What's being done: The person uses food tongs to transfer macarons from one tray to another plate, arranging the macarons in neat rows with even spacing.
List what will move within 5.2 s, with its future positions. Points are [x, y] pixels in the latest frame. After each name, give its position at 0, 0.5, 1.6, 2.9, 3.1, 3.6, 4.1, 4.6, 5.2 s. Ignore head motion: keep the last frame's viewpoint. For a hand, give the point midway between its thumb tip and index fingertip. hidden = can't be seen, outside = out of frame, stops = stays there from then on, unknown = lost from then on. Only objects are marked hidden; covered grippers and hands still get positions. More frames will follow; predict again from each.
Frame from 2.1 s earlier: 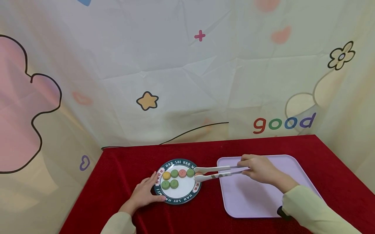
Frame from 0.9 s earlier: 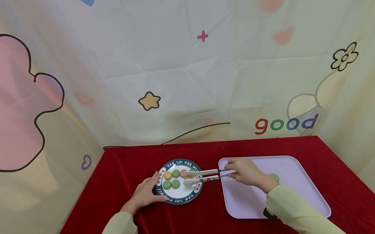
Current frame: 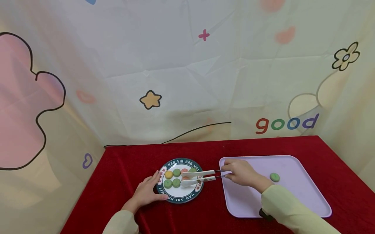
white food tongs: [209, 175] [209, 176] [214, 176] [226, 176] [229, 176] [237, 175] [245, 175] [253, 175] [261, 176]
right hand: [224, 171] [224, 172] [228, 171] [240, 170] [243, 171] [252, 171] [258, 172] [266, 173] [273, 175]

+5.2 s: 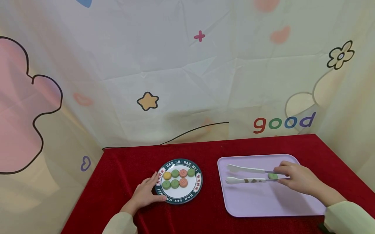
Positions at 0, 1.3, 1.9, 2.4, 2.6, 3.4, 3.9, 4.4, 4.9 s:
white food tongs: [258, 175] [275, 176] [285, 176] [291, 176] [293, 176] [301, 175] [303, 176] stops
right hand: [270, 174] [287, 177] [297, 176] [303, 176] [305, 176] [312, 175] [314, 175] stops

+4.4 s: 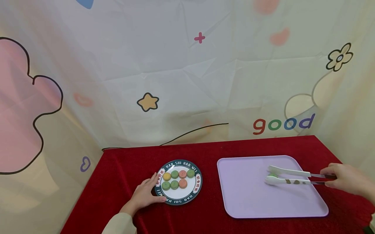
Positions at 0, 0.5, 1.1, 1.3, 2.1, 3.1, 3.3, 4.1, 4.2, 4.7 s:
white food tongs: [304, 177] [304, 177] [304, 176] [303, 176] [294, 174] [277, 173] [272, 173] [261, 174] [259, 174] [249, 174]
green macaron: [272, 175] [273, 175] [273, 173] [272, 172] [264, 171] [247, 172] [243, 172] [232, 174] [230, 174] [221, 174]
right hand: [315, 177] [315, 177] [314, 176] [313, 175] [305, 174] [287, 172] [284, 172] [271, 170] [270, 170] [260, 169]

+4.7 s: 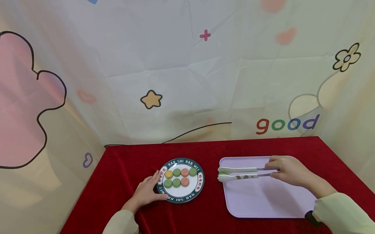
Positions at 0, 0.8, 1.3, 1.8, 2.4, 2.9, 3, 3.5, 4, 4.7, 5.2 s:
white food tongs: [251, 174] [238, 172] [231, 172] [226, 172] [220, 173] [218, 174] [218, 174] [217, 175] [217, 176] [227, 175] [236, 175]
green macaron: [223, 174] [212, 174] [206, 174] [200, 174] [197, 175] [194, 178] [194, 178] [194, 179] stops
right hand: [263, 169] [251, 167] [244, 166] [239, 166] [234, 166] [232, 167] [232, 167] [231, 168] [232, 169] [242, 170] [250, 170]

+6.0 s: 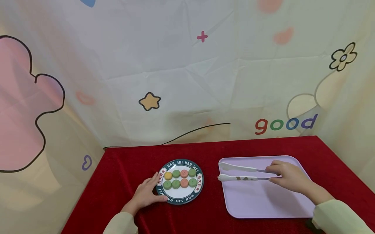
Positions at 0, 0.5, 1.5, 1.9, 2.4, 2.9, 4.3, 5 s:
white food tongs: [250, 174] [259, 173] [279, 172] [289, 172] [298, 173] [306, 170] [323, 168] [325, 170]
right hand: [263, 172] [272, 173] [291, 176] [300, 177] [309, 178] [316, 177] [330, 178] [330, 180]

